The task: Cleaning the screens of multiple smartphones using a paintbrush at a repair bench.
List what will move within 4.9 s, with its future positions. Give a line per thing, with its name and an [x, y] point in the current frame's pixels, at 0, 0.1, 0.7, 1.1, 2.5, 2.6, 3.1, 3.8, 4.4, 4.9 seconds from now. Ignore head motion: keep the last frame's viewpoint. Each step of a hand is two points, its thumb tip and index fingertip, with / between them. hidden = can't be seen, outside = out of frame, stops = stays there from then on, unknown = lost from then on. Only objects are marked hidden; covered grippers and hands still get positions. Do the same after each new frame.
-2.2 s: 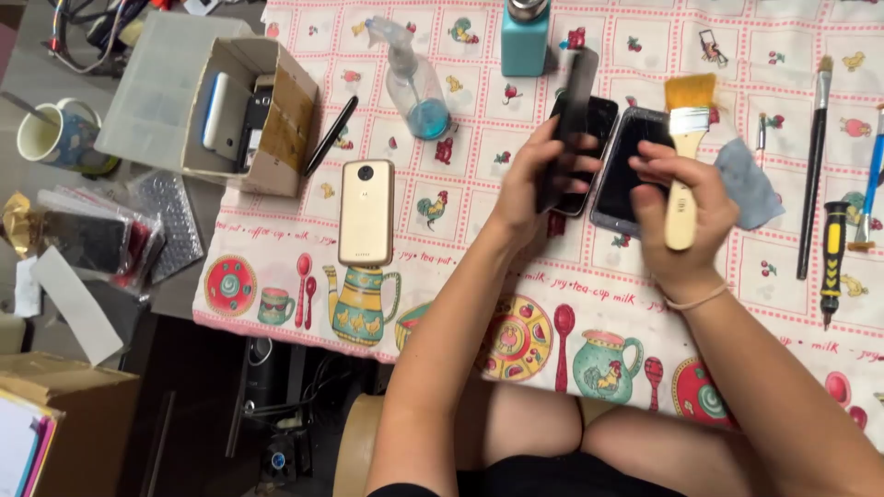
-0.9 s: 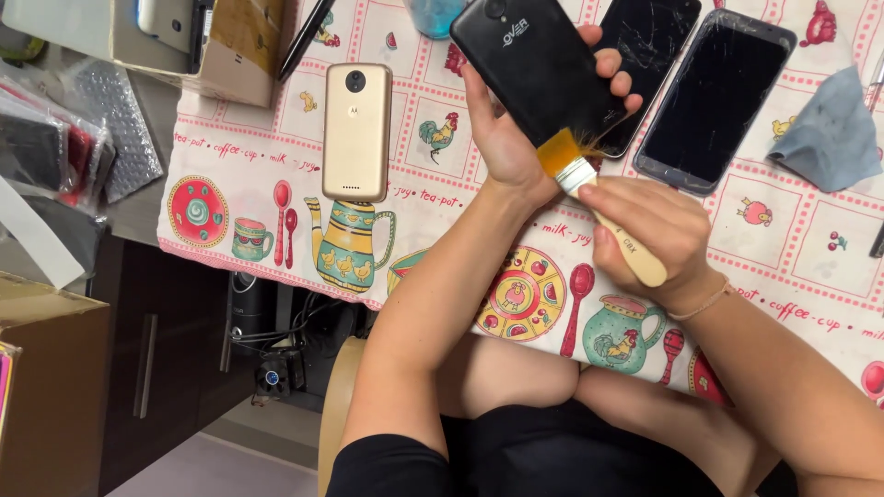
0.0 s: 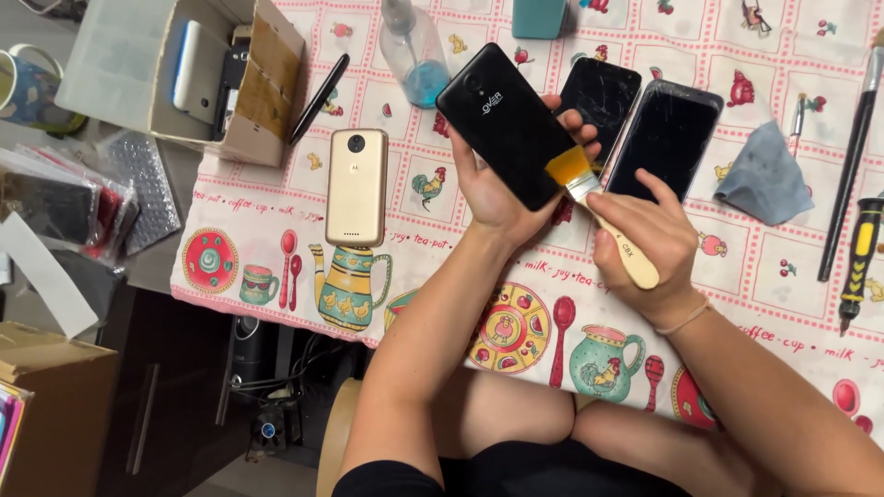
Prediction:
black smartphone with white logo and cracked screen: [514, 127] [515, 126] [515, 132] [520, 133] [531, 138] [534, 139] [535, 139] [540, 142] stops
wide paintbrush with wooden handle and yellow bristles: [604, 217] [583, 235] [586, 235] [598, 225] [600, 222] [612, 211] [588, 225] [611, 206] [584, 238] [595, 220]
left hand: [450, 128]/[556, 97] [454, 125]/[561, 97] [454, 129]/[558, 118] [460, 130]/[561, 122] [469, 136]/[587, 129] [474, 136]/[590, 129] [473, 138]/[587, 133] [479, 138]/[600, 134] [483, 145]/[599, 142] [482, 147]/[598, 132]
right hand: [600, 234]/[588, 202] [580, 256]/[562, 227] [588, 243]/[573, 221] [595, 236]/[585, 212] [596, 238]/[580, 205] [611, 226]/[597, 190] [582, 243]/[571, 207] [605, 225]/[592, 189] [578, 258]/[564, 221] [584, 247]/[577, 205]

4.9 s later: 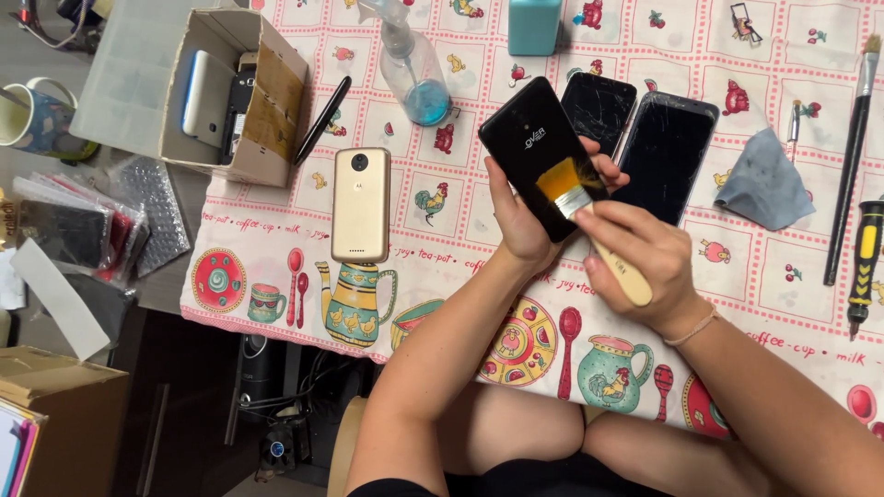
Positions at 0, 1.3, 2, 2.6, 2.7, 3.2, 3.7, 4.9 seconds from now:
black smartphone with white logo and cracked screen: [543, 157] [547, 161] [547, 166] [547, 173] stops
right hand: [586, 257]/[577, 216] [585, 261]/[570, 226] [581, 262]/[569, 225] [600, 243]/[591, 204] [600, 243]/[591, 204] [581, 262]/[568, 226] [583, 257]/[571, 216] [592, 244]/[584, 203]

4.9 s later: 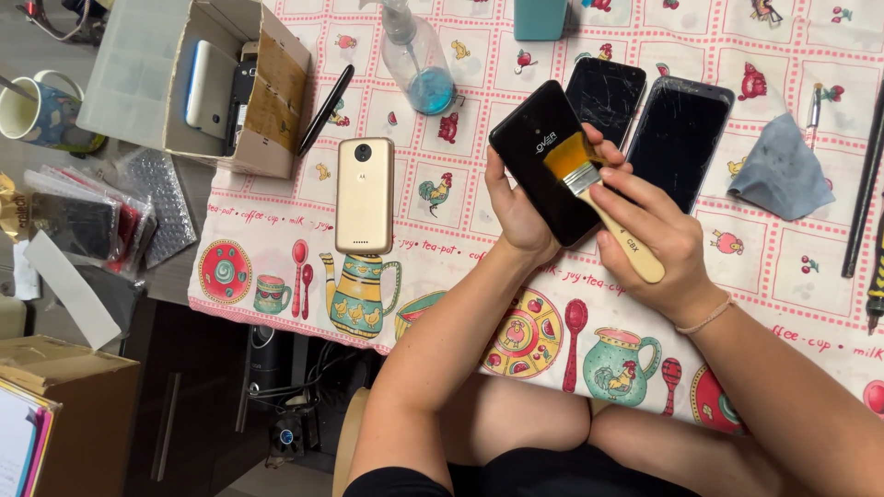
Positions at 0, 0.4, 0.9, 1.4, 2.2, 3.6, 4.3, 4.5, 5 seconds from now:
black smartphone with white logo and cracked screen: [552, 163] [561, 163] [561, 166] [560, 167] [563, 172] [567, 176] stops
wide paintbrush with wooden handle and yellow bristles: [604, 207] [609, 206] [586, 228] [607, 206] [586, 226] [586, 230] [599, 223] [601, 220] [615, 210]
left hand: [485, 152]/[599, 135] [492, 154]/[604, 120] [494, 156]/[602, 133] [491, 157]/[601, 136] [494, 163]/[605, 140] [498, 171]/[615, 150] [501, 173]/[619, 154] [500, 173]/[618, 154] [508, 165]/[605, 141]
right hand: [600, 232]/[592, 190] [605, 231]/[602, 185] [587, 251]/[574, 211] [605, 229]/[602, 183] [581, 254]/[574, 208] [582, 254]/[579, 213] [594, 249]/[587, 208] [597, 246]/[590, 204] [611, 236]/[608, 190]

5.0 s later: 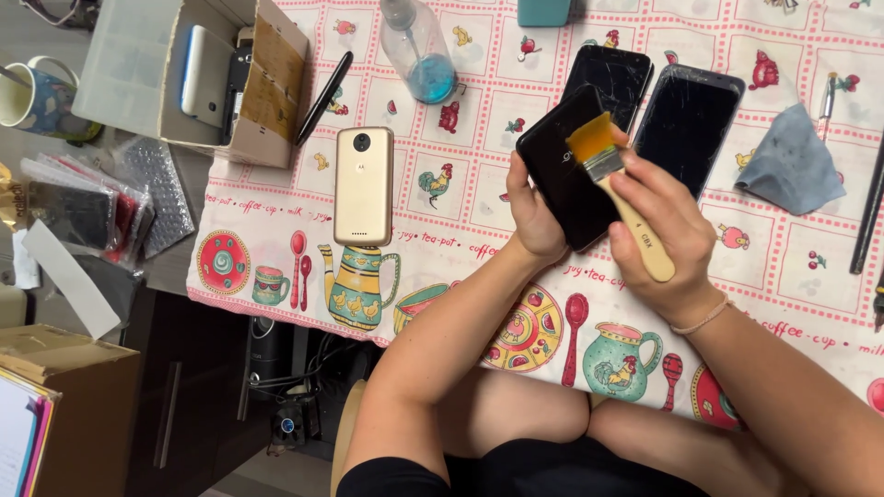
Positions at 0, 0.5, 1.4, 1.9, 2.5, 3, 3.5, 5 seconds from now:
black smartphone with white logo and cracked screen: [573, 168] [579, 169] [579, 171] [575, 182] [581, 184] [583, 185] [584, 187] [608, 196]
wide paintbrush with wooden handle and yellow bristles: [620, 197] [594, 223] [620, 208] [603, 216] [602, 224] [625, 203] [606, 221] [665, 234]
left hand: [511, 152]/[611, 127] [508, 160]/[628, 144] [525, 167]/[627, 120] [516, 164]/[620, 134] [517, 161]/[621, 142] [516, 159]/[611, 129] [524, 163]/[625, 142] [574, 189]/[662, 122]
right hand: [615, 224]/[614, 177] [591, 245]/[584, 208] [620, 232]/[618, 190] [603, 242]/[599, 200] [605, 248]/[600, 206] [624, 227]/[625, 187] [607, 247]/[606, 205] [668, 257]/[650, 212]

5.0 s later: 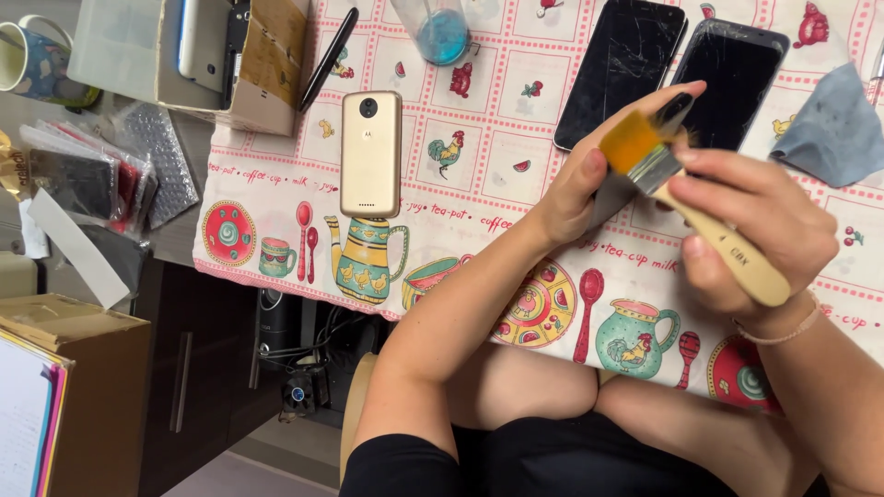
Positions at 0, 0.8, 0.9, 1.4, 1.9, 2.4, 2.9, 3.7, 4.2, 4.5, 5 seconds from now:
black smartphone with white logo and cracked screen: [633, 166] [599, 165] [595, 168] [580, 169] [589, 167] [587, 160] [602, 150] [653, 183] [637, 168] stops
wide paintbrush with wooden handle and yellow bristles: [693, 208] [727, 165] [725, 165] [704, 163] [656, 218] [609, 281] [671, 215] [715, 154] [732, 194] [737, 216] [724, 227]
left hand: [597, 158]/[697, 84] [580, 76]/[643, 117] [586, 74]/[632, 119] [610, 90]/[633, 86] [609, 98]/[633, 90] [596, 83]/[620, 73] [578, 92]/[591, 79] [611, 261]/[709, 135] [578, 192]/[669, 124] [578, 190]/[682, 108] [597, 197]/[691, 111]
right hand: [696, 233]/[677, 184] [731, 182]/[714, 140] [731, 185]/[712, 143] [707, 187]/[696, 144] [665, 242]/[648, 196] [623, 310]/[589, 275] [604, 260]/[633, 220] [668, 184]/[705, 143] [727, 216]/[728, 158] [733, 232]/[712, 188] [722, 247]/[702, 199]

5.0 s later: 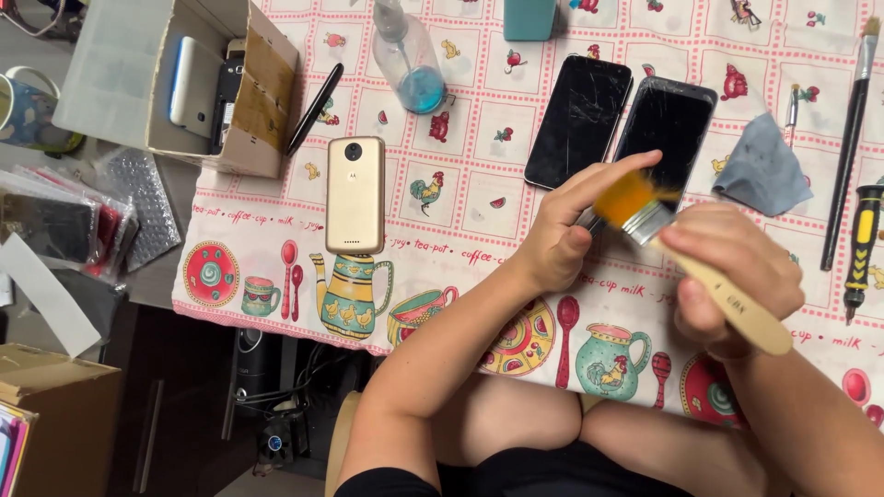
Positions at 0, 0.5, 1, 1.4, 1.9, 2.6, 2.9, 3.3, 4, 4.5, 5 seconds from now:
black smartphone with white logo and cracked screen: [608, 210] [609, 202] [558, 239] [556, 232] [557, 222] [532, 193] [561, 160] [515, 140] [503, 152] [504, 153] [513, 156]
wide paintbrush with wooden handle and yellow bristles: [688, 261] [657, 284] [653, 235] [602, 276] [579, 306] [617, 243] [642, 226] [610, 259] [589, 264] [606, 243] [603, 241]
left hand: [576, 237]/[650, 160] [567, 225]/[641, 143] [591, 167]/[613, 167] [587, 159]/[595, 186] [582, 154]/[578, 186] [456, 139]/[561, 108] [520, 142]/[596, 142] [464, 138]/[552, 93] [440, 156]/[539, 111] [443, 159]/[559, 117] [450, 165]/[564, 133]
right hand: [688, 279]/[667, 236] [658, 301]/[634, 261] [654, 249]/[641, 209] [601, 300]/[586, 260] [585, 323]/[563, 295] [579, 265]/[597, 256] [601, 239]/[607, 234] [605, 286]/[590, 234] [590, 270]/[565, 252] [603, 259]/[585, 226] [603, 254]/[584, 218]

